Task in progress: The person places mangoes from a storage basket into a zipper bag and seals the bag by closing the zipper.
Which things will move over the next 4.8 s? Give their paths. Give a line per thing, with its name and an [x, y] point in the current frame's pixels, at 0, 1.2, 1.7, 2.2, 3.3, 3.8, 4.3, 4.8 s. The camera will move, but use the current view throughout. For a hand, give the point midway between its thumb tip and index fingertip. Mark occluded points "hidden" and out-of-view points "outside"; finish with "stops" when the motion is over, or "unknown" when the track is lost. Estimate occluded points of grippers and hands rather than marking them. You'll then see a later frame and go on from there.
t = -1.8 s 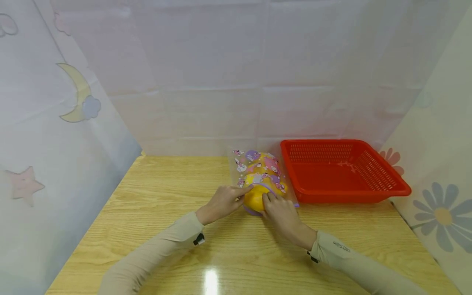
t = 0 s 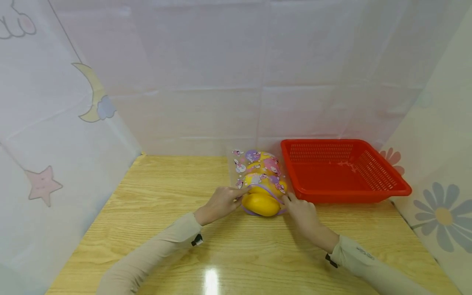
clear patterned zipper bag: [261, 179] [259, 173] [259, 168] [261, 168] [263, 171] [260, 169] stops
yellow mango: [262, 204] [257, 189] [254, 178] [254, 173] [257, 183] [252, 175] stops
left hand: [252, 193] [241, 180] [237, 174] [235, 178] [241, 194] [232, 181] [231, 178] [231, 173]
right hand: [293, 207] [298, 191] [300, 176] stops

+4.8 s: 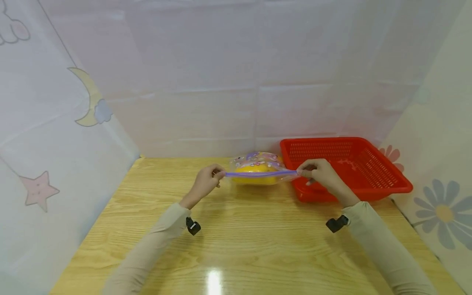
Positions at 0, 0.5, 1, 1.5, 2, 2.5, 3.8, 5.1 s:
right hand: [303, 173] [306, 172] [305, 170] [291, 170] [271, 170] [253, 167] [233, 172] [235, 173]

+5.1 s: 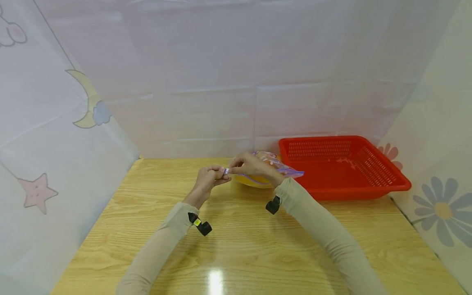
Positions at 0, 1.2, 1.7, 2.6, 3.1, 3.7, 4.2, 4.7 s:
clear patterned zipper bag: [262, 170] [257, 171] [256, 171] [253, 168] stops
yellow mango: [254, 180] [253, 175] [251, 174] [249, 172] stops
left hand: [231, 170] [228, 162] [226, 162] [222, 164] [221, 165] stops
right hand: [234, 173] [243, 167] [246, 166] [258, 169] [264, 169] [268, 169] [278, 169] [278, 169]

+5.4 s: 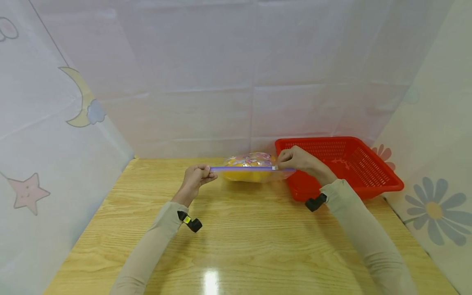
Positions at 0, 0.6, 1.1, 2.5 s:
right hand: [287, 169] [293, 170] [294, 170] [299, 173]

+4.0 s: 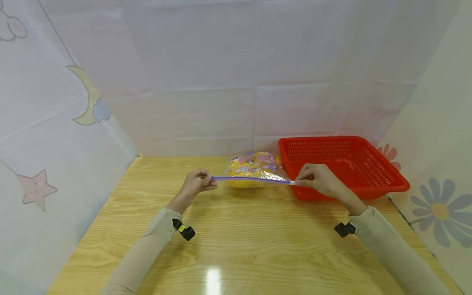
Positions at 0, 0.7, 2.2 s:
clear patterned zipper bag: [255, 170] [256, 172] [256, 180]
yellow mango: [243, 179] [243, 182] [243, 189]
left hand: [217, 178] [218, 179] [220, 196]
right hand: [300, 184] [301, 192] [303, 208]

